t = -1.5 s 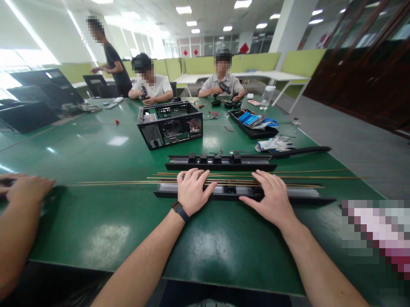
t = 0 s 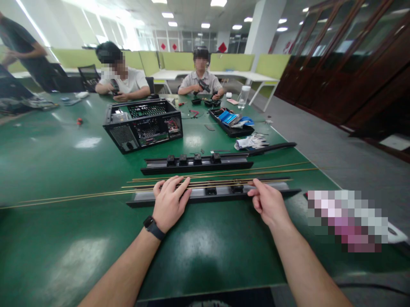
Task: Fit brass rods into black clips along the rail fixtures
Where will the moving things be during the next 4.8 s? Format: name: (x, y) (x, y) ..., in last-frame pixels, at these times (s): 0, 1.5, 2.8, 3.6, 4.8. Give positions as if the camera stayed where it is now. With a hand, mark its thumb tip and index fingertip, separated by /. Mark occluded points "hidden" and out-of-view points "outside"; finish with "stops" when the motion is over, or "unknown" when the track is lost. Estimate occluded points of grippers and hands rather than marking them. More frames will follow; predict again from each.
thin brass rod: (211, 184) (216, 183) (222, 184) (214, 185) (213, 183)
right hand: (254, 178)/(250, 184) (256, 178)/(255, 184) (264, 178)/(261, 183) (253, 178)/(251, 185) (258, 176)/(255, 183)

